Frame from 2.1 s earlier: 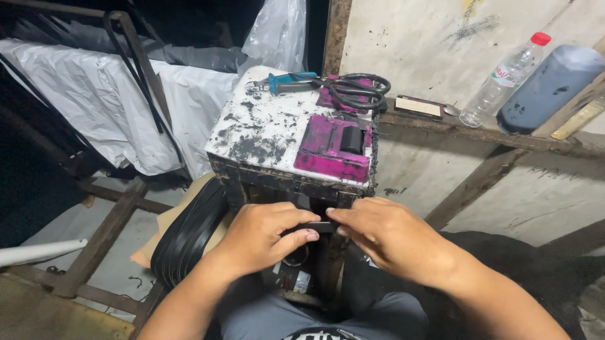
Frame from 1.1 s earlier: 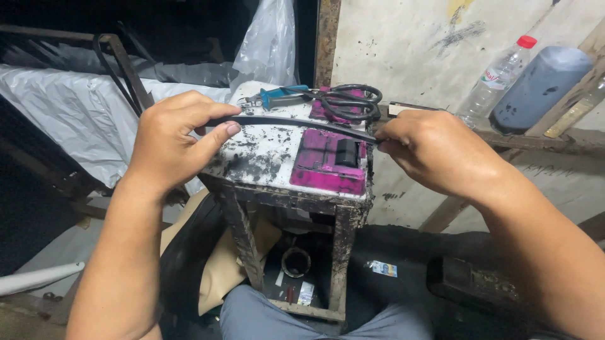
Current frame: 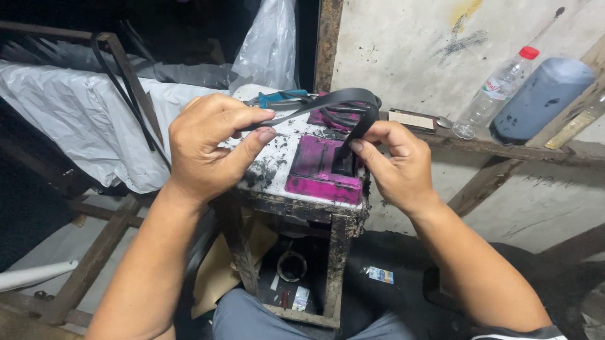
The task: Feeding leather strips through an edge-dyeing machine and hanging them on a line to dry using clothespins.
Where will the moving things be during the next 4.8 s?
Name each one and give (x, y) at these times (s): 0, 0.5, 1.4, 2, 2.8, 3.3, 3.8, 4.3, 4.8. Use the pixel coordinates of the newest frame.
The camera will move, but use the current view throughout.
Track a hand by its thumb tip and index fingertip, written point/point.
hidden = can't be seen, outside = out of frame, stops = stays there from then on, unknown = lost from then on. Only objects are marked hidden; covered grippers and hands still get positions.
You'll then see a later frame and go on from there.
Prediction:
black leather strip: (312, 106) (310, 112) (275, 105) (230, 108) (236, 142) (270, 150) (307, 155) (343, 159) (374, 164)
left hand: (272, 132)/(268, 114) (271, 130)/(268, 117) (227, 120)/(222, 105) (185, 118)/(179, 107) (198, 137)/(200, 132) (228, 145)/(230, 142) (258, 148)/(258, 144) (292, 150)/(296, 147) (328, 157)/(330, 155)
right hand: (358, 146)/(359, 132) (349, 149)/(354, 141) (347, 149)/(344, 137) (333, 151)/(325, 133) (342, 163)/(329, 156) (370, 164)/(359, 158) (403, 171)/(394, 164) (443, 175)/(433, 168) (485, 186)/(472, 176)

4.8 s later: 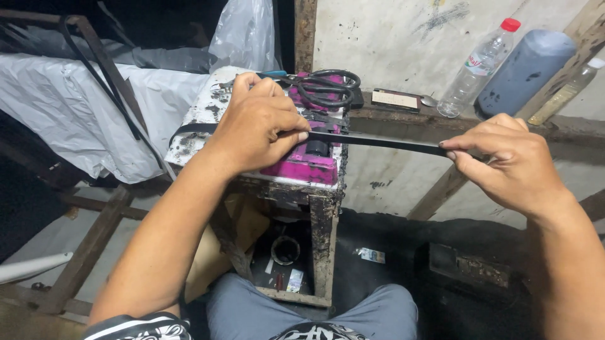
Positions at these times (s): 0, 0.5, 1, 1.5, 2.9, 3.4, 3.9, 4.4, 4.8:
black leather strip: (350, 140) (364, 141) (360, 147) (324, 141) (268, 128) (296, 134) (330, 138) (359, 143) (375, 146)
left hand: (303, 134)/(304, 131) (319, 136)/(320, 136) (332, 139)/(338, 136) (295, 140)/(308, 130) (210, 121)/(210, 118) (238, 125)/(239, 122) (269, 130)/(270, 128) (299, 134)/(300, 135) (314, 134)/(316, 136)
right hand: (459, 159)/(447, 150) (471, 162)/(461, 148) (427, 154)/(404, 147) (369, 145)/(347, 133) (350, 131)/(335, 131) (378, 135)/(364, 136) (419, 153)/(397, 146) (452, 162)/(430, 152) (467, 166)/(443, 156)

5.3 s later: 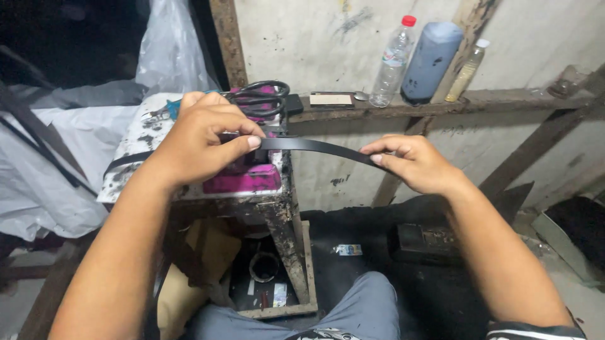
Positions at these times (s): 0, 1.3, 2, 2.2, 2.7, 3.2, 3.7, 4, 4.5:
black leather strip: (307, 144) (239, 149) (197, 144) (197, 146) (224, 146) (262, 145) (297, 144) (312, 145) (316, 141)
left hand: (258, 144)/(258, 142) (166, 157)/(177, 146) (121, 148)/(120, 146) (121, 149)/(120, 147) (149, 151)/(148, 148) (185, 149)/(188, 146) (222, 148)/(224, 149) (236, 147)/(239, 148) (235, 140)/(244, 140)
right hand: (380, 160)/(365, 155) (320, 142)/(302, 141) (286, 138)/(268, 138) (284, 138)/(268, 139) (311, 138)/(296, 139) (356, 151)/(334, 143) (390, 151)/(369, 142) (404, 149)/(384, 140) (403, 155)/(385, 148)

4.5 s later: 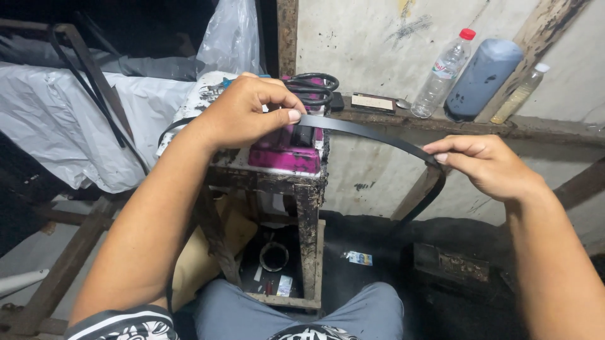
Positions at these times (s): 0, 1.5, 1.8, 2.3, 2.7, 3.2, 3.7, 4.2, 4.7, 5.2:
black leather strip: (364, 131) (269, 117) (265, 118) (273, 123) (296, 125) (326, 128) (353, 130) (362, 134) (358, 127) (313, 123)
left hand: (295, 116)/(302, 118) (208, 112)/(209, 109) (208, 112)/(208, 109) (217, 115)/(216, 112) (238, 119)/(237, 117) (267, 122)/(269, 120) (293, 124)/(295, 122) (299, 119)/(301, 122) (323, 119)/(323, 120) (234, 116)/(242, 106)
right hand: (444, 160)/(427, 151) (340, 125)/(325, 119) (335, 125)/(320, 120) (340, 126)/(327, 124) (360, 129)/(348, 125) (401, 143)/(382, 132) (425, 147)/(405, 135) (426, 146)/(407, 143) (386, 123)/(368, 121) (368, 128)/(352, 124)

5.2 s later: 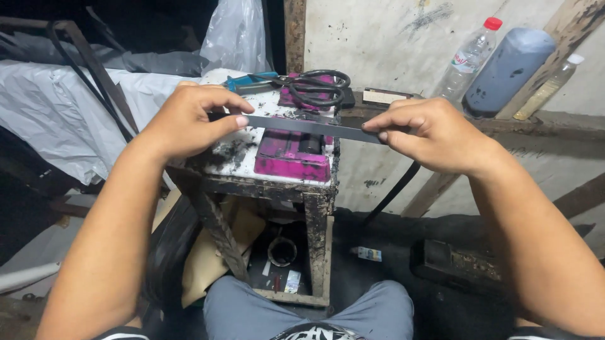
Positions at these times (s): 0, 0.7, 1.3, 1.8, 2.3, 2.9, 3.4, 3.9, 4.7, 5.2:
black leather strip: (326, 130) (301, 131) (324, 132) (361, 136) (382, 139) (404, 149) (401, 143) (362, 133) (318, 133) (331, 136)
left hand: (241, 124)/(249, 113) (217, 120)/(216, 117) (244, 127)/(246, 123) (280, 128)/(283, 126) (302, 130)/(304, 129) (317, 120)/(322, 115) (330, 120)/(330, 120) (267, 119)/(277, 106) (211, 121)/(213, 117) (225, 126)/(226, 122)
right hand: (386, 136)/(369, 131) (357, 136)/(339, 130) (391, 146)/(369, 135) (429, 150)/(406, 139) (451, 155)/(428, 141) (441, 154)/(422, 149) (410, 133)/(388, 124) (397, 137)/(376, 129) (366, 145)/(343, 134) (381, 146)/(357, 134)

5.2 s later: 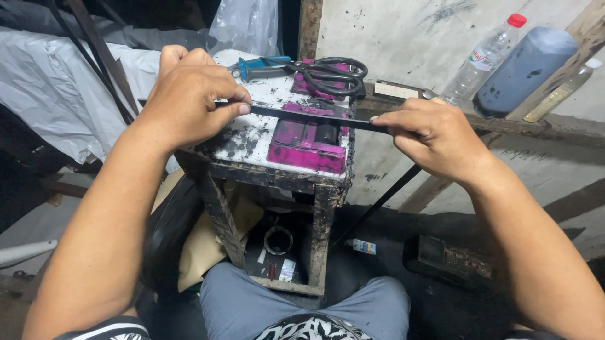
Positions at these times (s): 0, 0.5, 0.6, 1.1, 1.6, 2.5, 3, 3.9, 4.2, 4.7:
black leather strip: (350, 124) (385, 129) (392, 130) (428, 131) (442, 147) (421, 127) (386, 124) (355, 121) (367, 123) (405, 127)
left hand: (241, 108)/(242, 103) (275, 114)/(278, 111) (285, 115)/(286, 111) (319, 116)/(323, 115) (339, 109)/(347, 107) (325, 108)/(336, 104) (259, 107)/(267, 97) (241, 106)/(244, 104) (251, 111)/(254, 108) (290, 118)/(293, 116)
right hand: (401, 137)/(377, 123) (436, 143)/(414, 129) (442, 145)/(421, 130) (477, 147)/(454, 129) (472, 156)/(453, 146) (438, 127)/(419, 120) (433, 132)/(407, 123) (397, 132)/(378, 122) (408, 136)/(388, 121) (445, 138)/(430, 126)

